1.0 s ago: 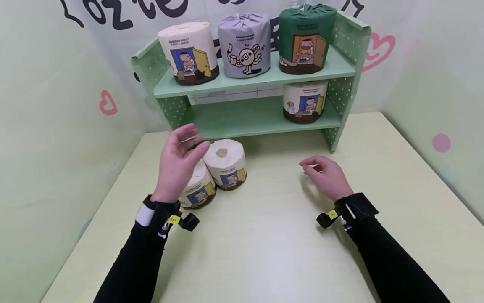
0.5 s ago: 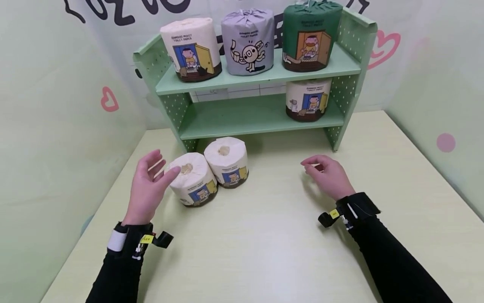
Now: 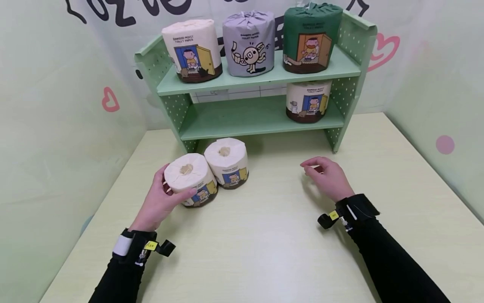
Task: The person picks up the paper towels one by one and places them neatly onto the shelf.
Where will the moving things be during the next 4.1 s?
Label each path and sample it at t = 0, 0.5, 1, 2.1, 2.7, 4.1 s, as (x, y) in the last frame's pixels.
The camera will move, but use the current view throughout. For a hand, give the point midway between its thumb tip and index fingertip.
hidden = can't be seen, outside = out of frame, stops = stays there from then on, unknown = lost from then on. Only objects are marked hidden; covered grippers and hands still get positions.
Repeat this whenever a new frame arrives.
white wrapped paper roll with cartoon print: (191, 180) (191, 180) (189, 182) (175, 165) (192, 145) (248, 113)
left hand: (176, 176) (176, 179) (173, 179) (159, 161) (176, 139) (236, 102)

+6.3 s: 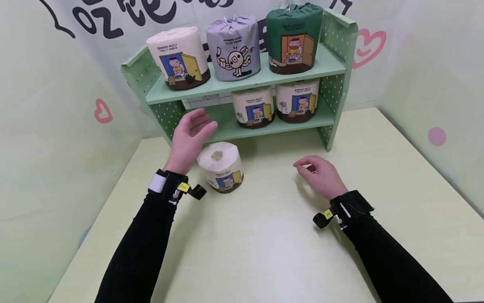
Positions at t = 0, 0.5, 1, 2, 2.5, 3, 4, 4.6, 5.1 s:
white wrapped paper roll with cartoon print: (222, 167) (222, 167) (222, 167) (221, 167) (220, 169) (220, 175) (201, 151) (196, 129) (199, 121)
left hand: (203, 117) (186, 137) (188, 158) (209, 165) (207, 167) (206, 171) (187, 148) (183, 124) (185, 117)

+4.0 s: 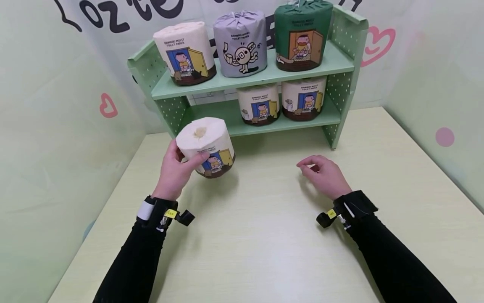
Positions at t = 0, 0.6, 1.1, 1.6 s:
white wrapped paper roll with cartoon print: (206, 147) (201, 125) (205, 118) (208, 113)
left hand: (192, 144) (189, 120) (190, 113) (192, 107)

